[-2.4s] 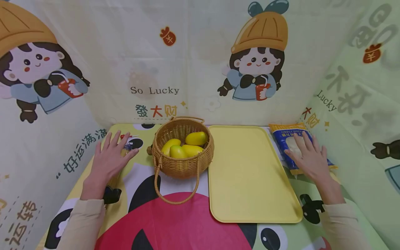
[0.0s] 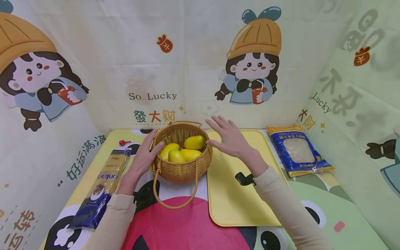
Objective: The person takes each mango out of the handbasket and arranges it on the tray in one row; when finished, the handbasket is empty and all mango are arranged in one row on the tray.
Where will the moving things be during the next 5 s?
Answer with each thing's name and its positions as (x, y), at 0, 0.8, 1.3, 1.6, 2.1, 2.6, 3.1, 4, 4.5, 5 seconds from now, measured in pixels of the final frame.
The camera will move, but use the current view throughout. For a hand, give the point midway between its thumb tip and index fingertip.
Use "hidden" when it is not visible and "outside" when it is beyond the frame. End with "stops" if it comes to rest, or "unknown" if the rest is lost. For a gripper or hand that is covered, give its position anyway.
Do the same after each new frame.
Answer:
yellow mango: (194, 142) (194, 142) (194, 142) (194, 142) (194, 142) (186, 145) (187, 145) (181, 143) (183, 138) (190, 131)

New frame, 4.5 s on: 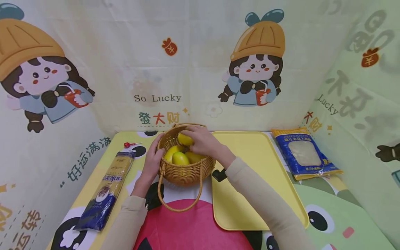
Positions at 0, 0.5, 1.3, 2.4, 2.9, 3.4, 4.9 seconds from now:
yellow mango: (186, 139) (191, 131) (203, 124) (217, 129) (218, 134) (218, 138) (222, 141)
right hand: (185, 139) (190, 132) (203, 124) (218, 128) (220, 133) (222, 135) (221, 127)

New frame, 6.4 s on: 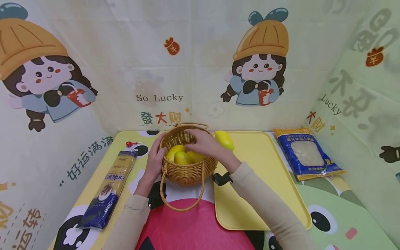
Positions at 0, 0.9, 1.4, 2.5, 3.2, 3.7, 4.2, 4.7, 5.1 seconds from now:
yellow mango: (182, 158) (182, 158) (180, 158) (180, 157) (180, 151) (181, 148) (183, 145) stops
right hand: (183, 139) (177, 153) (177, 156) (177, 158) (177, 151) (178, 147) (179, 144) stops

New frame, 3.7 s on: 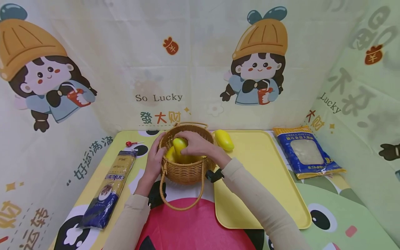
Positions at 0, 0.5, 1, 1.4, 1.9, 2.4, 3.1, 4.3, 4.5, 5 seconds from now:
yellow mango: (181, 147) (182, 145) (182, 144) (182, 143) (185, 140) (191, 134) (200, 124) (219, 122) (223, 122) (233, 124)
right hand: (177, 146) (178, 143) (178, 142) (178, 140) (181, 135) (188, 129) (199, 119) (220, 115) (223, 115) (233, 118)

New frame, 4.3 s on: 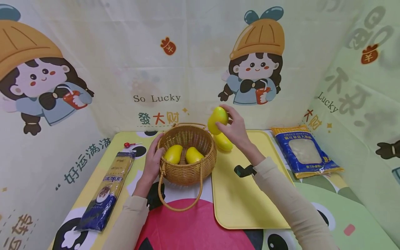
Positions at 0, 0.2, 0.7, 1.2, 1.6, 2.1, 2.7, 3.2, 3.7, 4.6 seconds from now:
yellow mango: (217, 121) (221, 122) (231, 124) (237, 128) (240, 133) (240, 138) (237, 138) (235, 138) stops
right hand: (218, 114) (221, 115) (231, 117) (237, 122) (240, 128) (241, 132) (239, 134) stops

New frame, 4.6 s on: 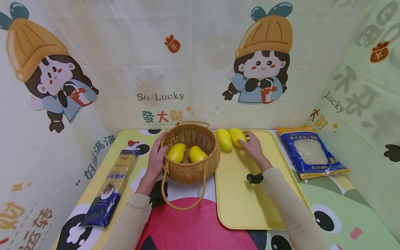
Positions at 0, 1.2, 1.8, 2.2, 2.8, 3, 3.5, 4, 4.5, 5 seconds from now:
right hand: (242, 136) (242, 133) (236, 127) (228, 126) (214, 126) (210, 126) (200, 130) (192, 136) (187, 143) (188, 148)

